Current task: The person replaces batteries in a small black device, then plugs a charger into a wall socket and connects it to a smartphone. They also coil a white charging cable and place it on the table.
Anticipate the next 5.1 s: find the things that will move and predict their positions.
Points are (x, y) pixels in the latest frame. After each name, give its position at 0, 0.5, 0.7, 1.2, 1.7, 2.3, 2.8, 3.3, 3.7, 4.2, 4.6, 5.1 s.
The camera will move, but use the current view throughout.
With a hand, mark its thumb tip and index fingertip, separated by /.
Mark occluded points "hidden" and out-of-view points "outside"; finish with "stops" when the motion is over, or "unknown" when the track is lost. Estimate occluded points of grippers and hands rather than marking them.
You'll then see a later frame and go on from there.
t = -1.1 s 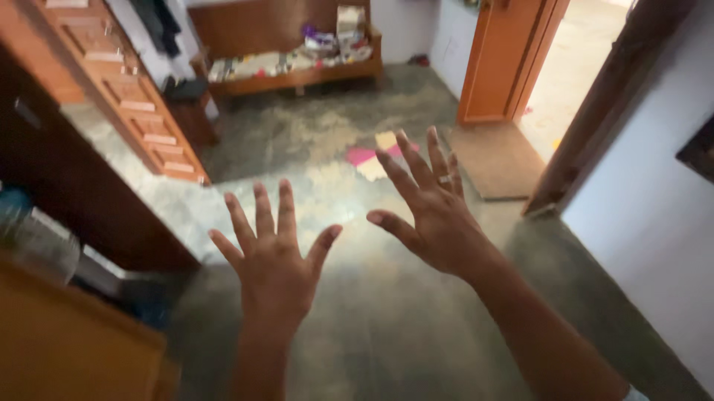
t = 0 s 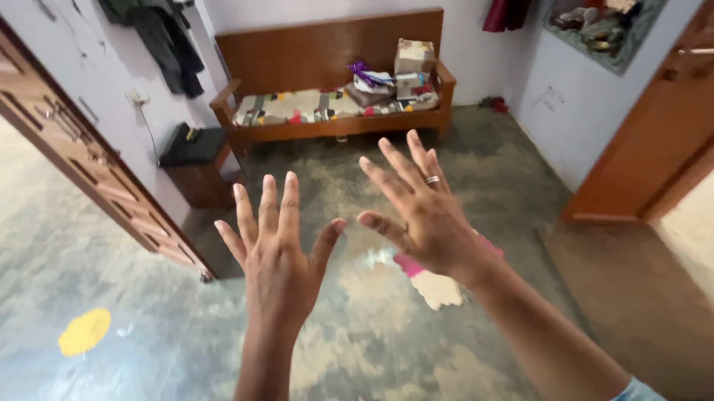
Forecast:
black neckband earphones: (61, 16) (61, 16) (61, 16) (61, 16) (61, 16) (61, 16) (61, 16) (61, 16) (61, 16) (61, 16) (61, 16) outside
left hand: (342, 221)/(288, 177) (303, 126)/(273, 104) (278, 101)/(254, 89) (144, 75)/(106, 59) (9, 49)/outside outside outside outside outside outside outside outside
right hand: (362, 221)/(364, 159) (324, 119)/(329, 82) (299, 94)/(296, 60) (195, 59)/(187, 24) (56, 22)/outside outside outside outside outside outside outside outside

